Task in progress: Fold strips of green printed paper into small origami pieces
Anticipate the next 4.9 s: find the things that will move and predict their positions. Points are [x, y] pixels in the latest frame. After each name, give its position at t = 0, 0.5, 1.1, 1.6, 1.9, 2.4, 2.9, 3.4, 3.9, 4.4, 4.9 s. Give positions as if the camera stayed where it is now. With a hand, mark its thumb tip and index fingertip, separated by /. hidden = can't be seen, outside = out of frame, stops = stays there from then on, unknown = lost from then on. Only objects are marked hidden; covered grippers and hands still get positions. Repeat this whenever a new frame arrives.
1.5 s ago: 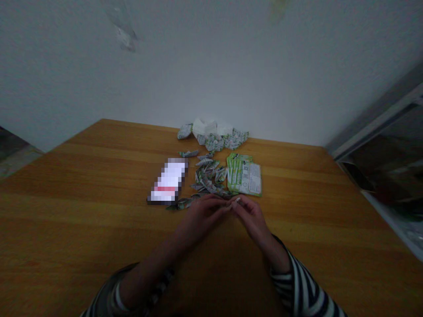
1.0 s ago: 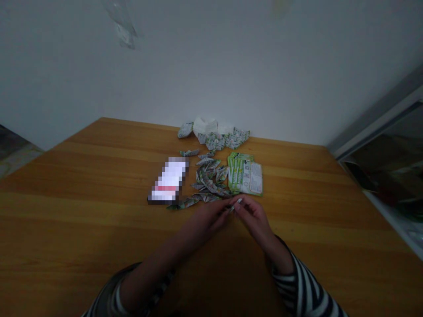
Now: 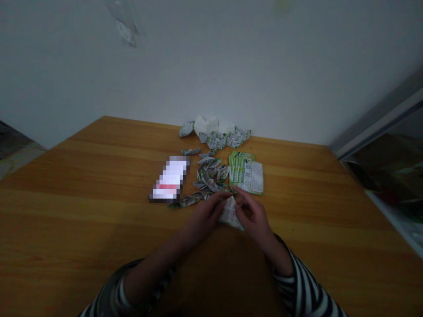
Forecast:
folded green and white printed paper piece: [231, 210] [233, 206] [228, 204] [229, 205] [227, 201] [227, 201] [226, 205] [230, 205] stops
left hand: [225, 206]/[231, 196] [230, 220]/[233, 198] [224, 200]/[230, 199] [221, 204]/[227, 206] [227, 208]/[225, 198] [220, 202]/[224, 199] [218, 208]/[229, 200] [226, 212]/[232, 204] [228, 204]/[230, 205] [231, 208]/[233, 201] [232, 210]/[235, 202]
right hand: [235, 206]/[232, 190] [235, 217]/[231, 192] [235, 207]/[230, 194] [238, 200]/[235, 199] [233, 210]/[232, 199] [240, 203]/[235, 201] [237, 202]/[236, 204] [232, 206]/[230, 204] [230, 206]/[233, 204] [230, 202]/[228, 199] [228, 204]/[228, 199]

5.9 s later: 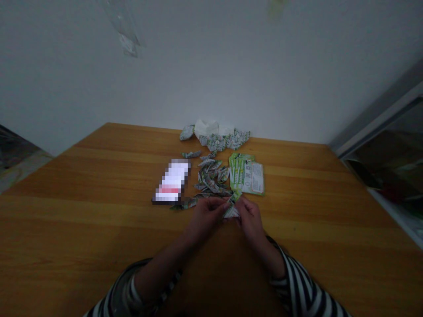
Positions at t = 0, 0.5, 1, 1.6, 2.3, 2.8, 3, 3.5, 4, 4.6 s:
folded green and white printed paper piece: [232, 207] [234, 208] [241, 207] [241, 206] [236, 215] [227, 215] [218, 197] [222, 198] [226, 202] [228, 204]
left hand: [231, 205]/[232, 207] [232, 205]/[234, 211] [236, 212]/[240, 208] [234, 216]/[242, 204] [235, 212]/[242, 218] [236, 215]/[234, 209] [220, 204]/[221, 197] [221, 204]/[223, 182] [219, 197]/[223, 184] unknown
right hand: [237, 197]/[228, 204] [238, 195]/[228, 201] [248, 192]/[235, 197] [248, 192]/[235, 196] [237, 204]/[223, 204] [229, 206]/[228, 186] [221, 209]/[226, 186] [231, 198]/[224, 198] [218, 205]/[226, 192] [222, 205]/[232, 193]

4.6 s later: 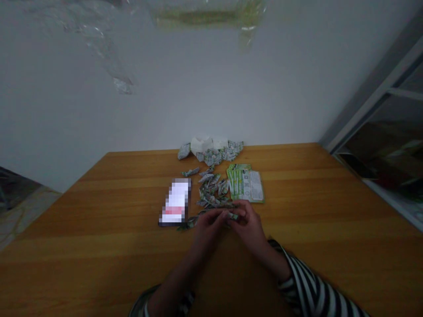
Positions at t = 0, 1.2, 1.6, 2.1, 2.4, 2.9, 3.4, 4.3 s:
folded green and white printed paper piece: [232, 217] [230, 216] [234, 223] [226, 216] [231, 212] [233, 208] [230, 214] [230, 216]
right hand: [226, 219]/[234, 205] [239, 213]/[234, 204] [235, 214]/[232, 219] [233, 219]/[227, 218] [236, 215]/[231, 208] [240, 208]/[236, 207] [234, 223]/[231, 207] [236, 220]/[233, 216]

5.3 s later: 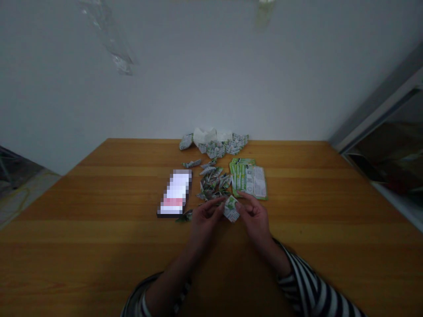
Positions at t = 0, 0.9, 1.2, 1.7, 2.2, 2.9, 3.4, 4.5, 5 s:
left hand: [226, 206]/[226, 199] [226, 207]/[229, 205] [224, 205]/[227, 209] [220, 202]/[226, 206] [228, 210]/[227, 203] [225, 204]/[227, 209] [228, 206]/[222, 199] [233, 216]/[241, 210] [223, 211]/[229, 199]
right hand: [237, 205]/[236, 197] [240, 203]/[236, 194] [239, 208]/[238, 198] [233, 222]/[232, 201] [234, 210]/[236, 214] [237, 202]/[239, 208] [236, 205]/[243, 196] [232, 211]/[230, 202] [233, 212]/[226, 208]

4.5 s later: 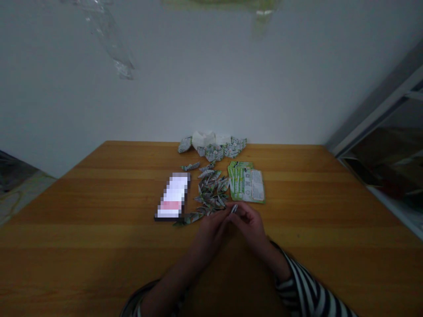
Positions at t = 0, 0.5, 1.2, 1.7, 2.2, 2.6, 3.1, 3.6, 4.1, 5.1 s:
folded green and white printed paper piece: [233, 210] [223, 213] [221, 216] [228, 215] [227, 222] [226, 218] [229, 217] [225, 215] [222, 215] [228, 215]
left hand: [231, 219]/[239, 213] [222, 214]/[227, 203] [220, 207]/[225, 207] [226, 211]/[231, 210] [223, 215]/[226, 220] [224, 213]/[229, 217] [227, 216]/[231, 218] [220, 210]/[226, 210] [212, 205]/[219, 206] [225, 216]/[223, 206]
right hand: [230, 215]/[228, 206] [231, 216]/[224, 212] [226, 220]/[225, 222] [227, 218]/[231, 234] [230, 217]/[225, 212] [227, 217]/[225, 210] [229, 218]/[226, 211] [233, 211]/[233, 209] [233, 217]/[226, 209] [228, 223]/[228, 217]

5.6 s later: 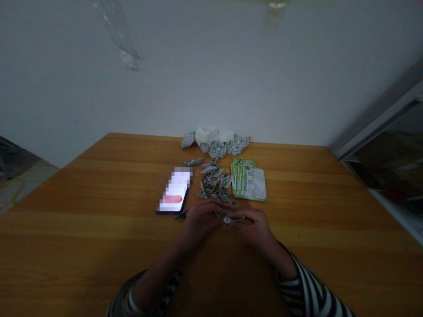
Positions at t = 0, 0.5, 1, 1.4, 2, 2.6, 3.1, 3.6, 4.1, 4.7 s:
bunch of green printed paper sheets: [252, 183] [252, 183] [252, 183] [252, 183] [252, 183] [249, 186] [215, 214] [218, 207] [211, 203] [220, 200]
left hand: [228, 221]/[229, 216] [227, 215]/[220, 212] [224, 211]/[223, 209] [214, 209]/[223, 199] [210, 202]/[212, 186] [200, 196]/[200, 184] [214, 198]/[218, 199] [211, 195]/[214, 198] [207, 192]/[208, 191] [218, 185]/[220, 190]
right hand: [227, 225]/[228, 218] [233, 214]/[236, 209] [231, 214]/[237, 205] [238, 209]/[235, 198] [251, 198]/[247, 186] [256, 194]/[250, 187] [236, 233]/[216, 227] [245, 221]/[234, 217] [259, 207]/[242, 196] [239, 206]/[235, 188]

